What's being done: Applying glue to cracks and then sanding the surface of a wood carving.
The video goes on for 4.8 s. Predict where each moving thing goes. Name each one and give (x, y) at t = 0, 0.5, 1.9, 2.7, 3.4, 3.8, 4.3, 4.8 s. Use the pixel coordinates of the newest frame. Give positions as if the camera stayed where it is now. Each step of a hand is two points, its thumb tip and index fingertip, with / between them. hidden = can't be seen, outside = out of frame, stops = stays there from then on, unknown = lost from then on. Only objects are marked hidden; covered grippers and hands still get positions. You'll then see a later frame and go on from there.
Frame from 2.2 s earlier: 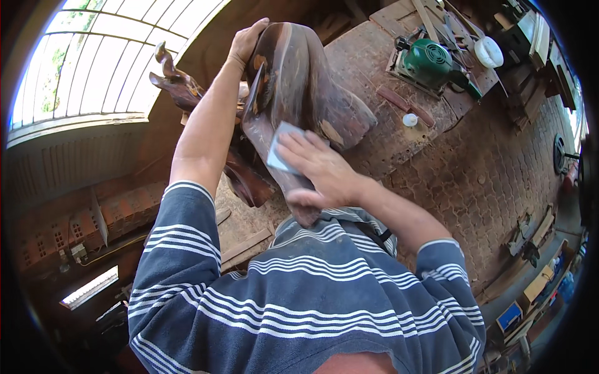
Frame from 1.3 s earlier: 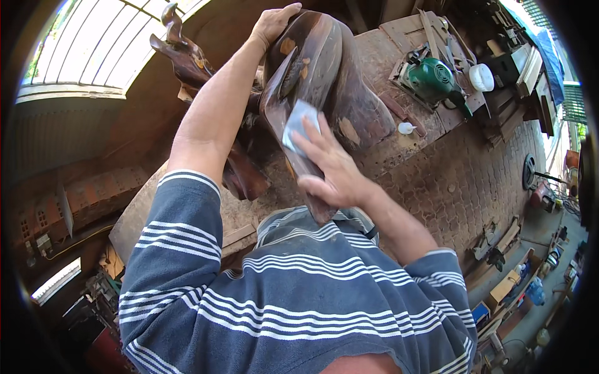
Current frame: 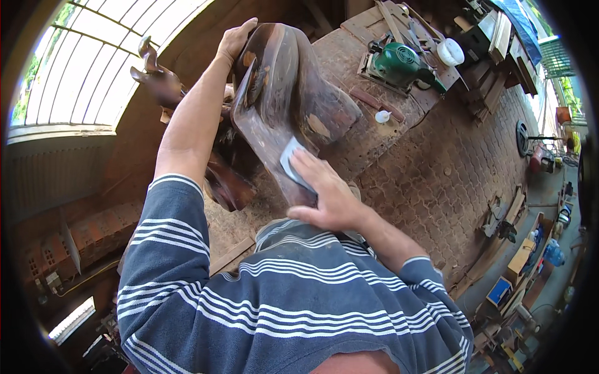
dark twisted wood carving: (270, 95) (277, 97) (276, 101) (280, 98) (272, 102) (272, 125) (261, 131) (261, 140)
light blue folded sandpaper: (295, 162) (338, 118) (319, 79) (316, 43) (327, 91) (328, 152) (385, 76) (299, 61)
left hand: (255, 27)/(256, 20) (259, 24)/(262, 23) (258, 21)/(266, 30) (261, 25)/(267, 33) (254, 27)/(258, 36) (261, 92)/(259, 84) (241, 188)/(232, 173) (286, 230)/(253, 221)
right hand: (292, 208)/(294, 156) (350, 144)/(344, 121) (314, 63)/(325, 62) (302, 23)/(307, 32) (317, 72)/(329, 78) (325, 140)/(342, 138) (378, 58)/(367, 57) (293, 69)/(277, 38)

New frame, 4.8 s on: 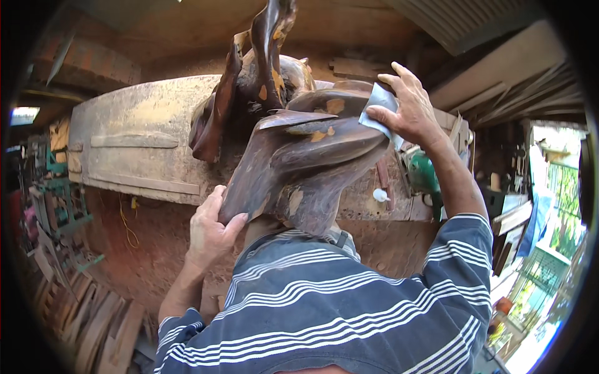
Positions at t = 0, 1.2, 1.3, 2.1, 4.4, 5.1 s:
dark twisted wood carving: (290, 131) (297, 130) (296, 130) (297, 125) (308, 96) (297, 160)
light blue folded sandpaper: (379, 108) (325, 106) (336, 104) (419, 86) (318, 120) (333, 116)
left hand: (243, 217)/(222, 185) (250, 213)/(228, 183) (248, 213)/(227, 183) (246, 210)/(228, 176) (304, 151)/(311, 139) (318, 131)/(318, 126)
right hand: (370, 108)/(383, 74) (332, 113)/(316, 86) (342, 113)/(324, 84) (420, 84)/(420, 75) (380, 128)/(400, 131) (385, 131)/(399, 130)

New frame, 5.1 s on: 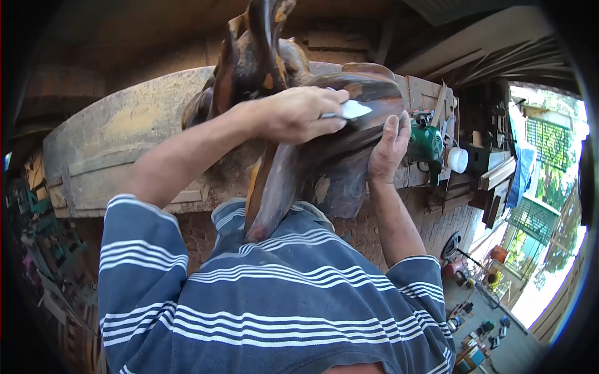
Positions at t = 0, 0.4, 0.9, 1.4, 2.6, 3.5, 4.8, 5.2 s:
dark twisted wood carving: (299, 150) (298, 132) (295, 128) (309, 88) (303, 102) (292, 105) (316, 108) (294, 138)
light blue folded sandpaper: (349, 109) (347, 97) (293, 103) (310, 122) (340, 140) (366, 125) (281, 105) (287, 111)
left hand: (338, 127)/(333, 120) (336, 101)/(341, 98) (289, 113)/(311, 103) (293, 149)/(290, 139) (333, 166)/(329, 156) (363, 152)/(356, 145) (290, 106)/(278, 95) (319, 103)/(305, 86)
right hand: (394, 118)/(401, 111) (392, 115)/(399, 110) (397, 115)/(400, 108) (399, 117)/(399, 106) (383, 119)/(368, 108) (380, 117)/(373, 102) (387, 114)/(373, 102) (388, 111)/(375, 96)

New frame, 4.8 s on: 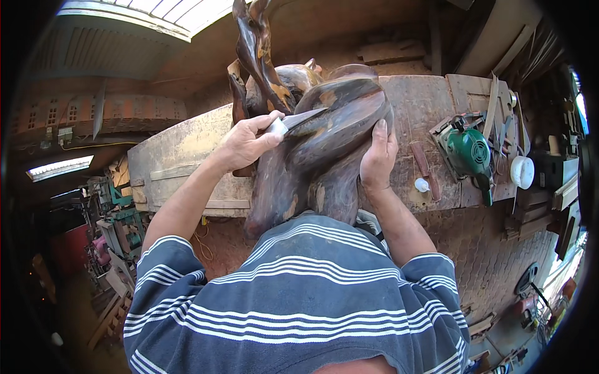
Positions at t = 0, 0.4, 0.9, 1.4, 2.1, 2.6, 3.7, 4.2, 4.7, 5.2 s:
dark twisted wood carving: (304, 126) (302, 155) (312, 147) (330, 132) (351, 127) (340, 131) (316, 115) (309, 134) (294, 152) (287, 152)
light blue folded sandpaper: (277, 128) (280, 133) (284, 140) (271, 211) (273, 207) (278, 186) (278, 187) (267, 201) (224, 189) (386, 219)
left hand: (278, 129)/(281, 118) (307, 121)/(303, 107) (294, 104)/(291, 79) (276, 229)/(279, 198) (264, 239)/(282, 200) (277, 214)/(275, 193) (271, 216)/(269, 203) (262, 219)/(254, 217) (222, 197)/(222, 185) (363, 221)/(377, 224)
right hand: (383, 121)/(371, 111) (389, 117)/(380, 103) (396, 114)/(392, 105) (409, 115)/(403, 97) (418, 112)/(414, 98) (416, 120)/(416, 103) (394, 70)/(387, 61) (371, 113)/(366, 92) (350, 169)/(367, 135) (417, 248)/(351, 200)

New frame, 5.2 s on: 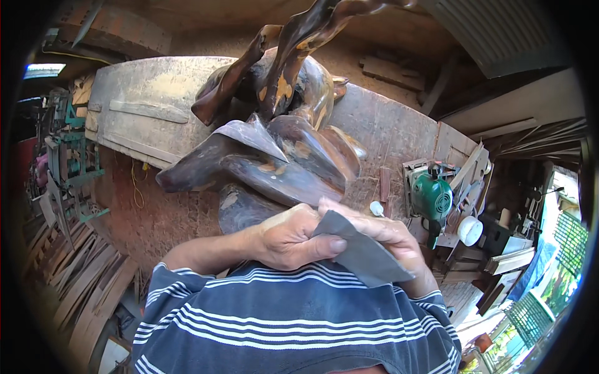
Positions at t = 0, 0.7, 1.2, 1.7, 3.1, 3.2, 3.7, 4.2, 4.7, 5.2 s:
dark twisted wood carving: (271, 136) (271, 136) (258, 134) (263, 131) (267, 134) (269, 132) (262, 135) (267, 134) (273, 133) (274, 133)
light blue folded sandpaper: (363, 249) (335, 199) (296, 140) (301, 163) (326, 118) (367, 92) (301, 157) (332, 167) (342, 159) (358, 202)
left hand: (342, 244)/(347, 246) (218, 120)/(212, 124) (218, 122)/(210, 132) (235, 143)/(220, 139) (236, 162)/(225, 139) (236, 163)/(225, 138) (233, 167)/(224, 139) (233, 169)/(224, 138) (239, 171)/(228, 136) (233, 169)/(227, 130)
right hand: (390, 287)/(333, 218) (345, 211)/(329, 173) (305, 142)/(276, 126) (313, 164)/(285, 150) (329, 112)/(305, 109) (366, 103)/(331, 75) (303, 153)/(269, 137) (343, 160)/(294, 148) (359, 161)/(314, 130) (369, 217)/(343, 181)

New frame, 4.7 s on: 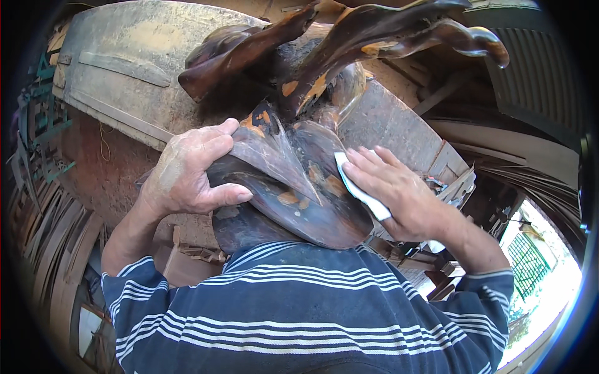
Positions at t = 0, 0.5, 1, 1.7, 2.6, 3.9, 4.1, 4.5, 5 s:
dark twisted wood carving: (285, 140) (286, 141) (282, 141) (285, 139) (279, 113) (288, 138) stops
light blue folded sandpaper: (360, 187) (365, 232) (355, 224) (382, 263) (336, 178) hidden hidden hidden hidden
small white glue bottle: hidden hidden hidden (366, 210) (366, 210) (388, 128) (384, 132) stops
left hand: (246, 198)/(228, 141) (237, 191)/(227, 133) (235, 196)/(224, 137) (239, 179)/(227, 122) (191, 105)/(192, 88) (243, 161)/(209, 132) stops
right hand: (382, 202)/(345, 161) (377, 255)/(363, 222) (370, 247)/(356, 208) (396, 274)/(380, 260) (354, 210)/(366, 203) (391, 142)/(375, 117) (386, 147)/(371, 122) stops

